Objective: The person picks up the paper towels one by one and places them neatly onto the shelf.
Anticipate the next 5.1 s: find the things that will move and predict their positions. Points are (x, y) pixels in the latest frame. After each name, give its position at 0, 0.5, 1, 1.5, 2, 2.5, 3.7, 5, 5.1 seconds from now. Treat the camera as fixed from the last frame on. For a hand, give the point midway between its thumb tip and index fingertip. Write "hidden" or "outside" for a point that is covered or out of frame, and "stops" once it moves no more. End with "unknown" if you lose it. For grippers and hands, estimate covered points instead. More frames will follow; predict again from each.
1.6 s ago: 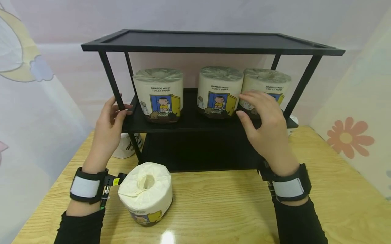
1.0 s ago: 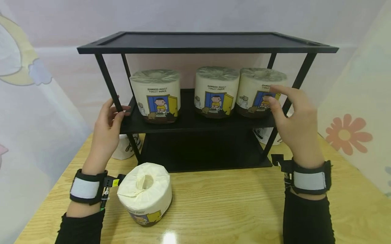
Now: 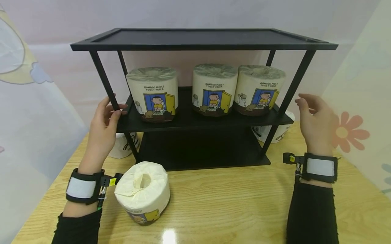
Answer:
white wrapped paper roll with black doodle: (272, 130) (272, 130) (272, 130) (272, 130) (271, 130) (271, 130) (273, 132) (289, 141) (289, 144)
right hand: (307, 95) (297, 107) (289, 115) (281, 122) (277, 125) (283, 126) (279, 125) (297, 133) (298, 136)

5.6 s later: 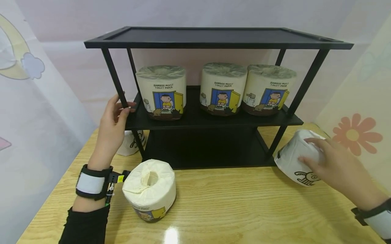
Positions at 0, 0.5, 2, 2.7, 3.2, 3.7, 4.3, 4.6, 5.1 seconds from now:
white wrapped paper roll with black doodle: (300, 159) (292, 165) (258, 158) (254, 154) (252, 151) (249, 148) (246, 145) (245, 142) (244, 139)
right hand: (309, 151) (298, 160) (262, 159) (254, 152) (253, 150) (250, 146) (246, 141) (246, 139) (245, 136)

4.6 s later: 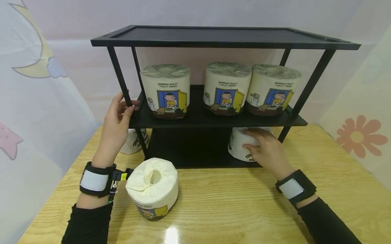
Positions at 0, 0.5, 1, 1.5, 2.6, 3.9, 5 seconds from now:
right hand: (249, 139) (248, 136) (248, 135) (256, 136) (261, 136) (268, 133) (294, 130)

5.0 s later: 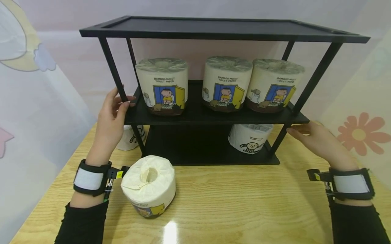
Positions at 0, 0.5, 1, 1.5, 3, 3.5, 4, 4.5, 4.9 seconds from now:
cream wrapped paper roll with colorful cartoon: (149, 186) (149, 186) (149, 186) (149, 186) (152, 185) (152, 186) (152, 186) (155, 187) (162, 186)
left hand: (129, 92) (129, 92) (124, 92) (108, 88) (161, 190) (156, 196) (157, 197) (158, 197) (162, 196)
right hand: (294, 128) (288, 123) (287, 124) (289, 125) stops

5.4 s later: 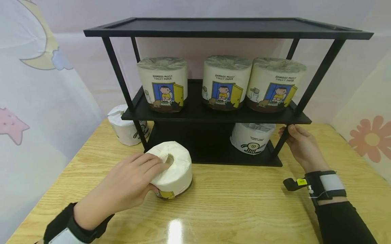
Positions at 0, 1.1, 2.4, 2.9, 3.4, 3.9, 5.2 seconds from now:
cream wrapped paper roll with colorful cartoon: (170, 169) (189, 153) (200, 146) (203, 145) (207, 142) (209, 140) (218, 137)
left hand: (166, 179) (188, 156) (204, 148) (207, 145) (212, 141) (215, 139) (225, 133)

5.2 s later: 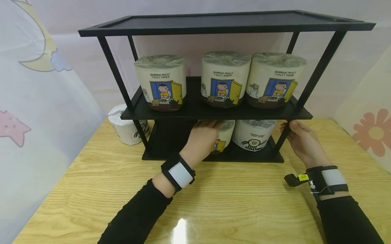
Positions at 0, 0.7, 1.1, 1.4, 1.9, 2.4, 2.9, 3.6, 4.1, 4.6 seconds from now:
left hand: (225, 131) (228, 130) (228, 131) (228, 134) (223, 138) (208, 145) (196, 146) (161, 138) (143, 136) (133, 127)

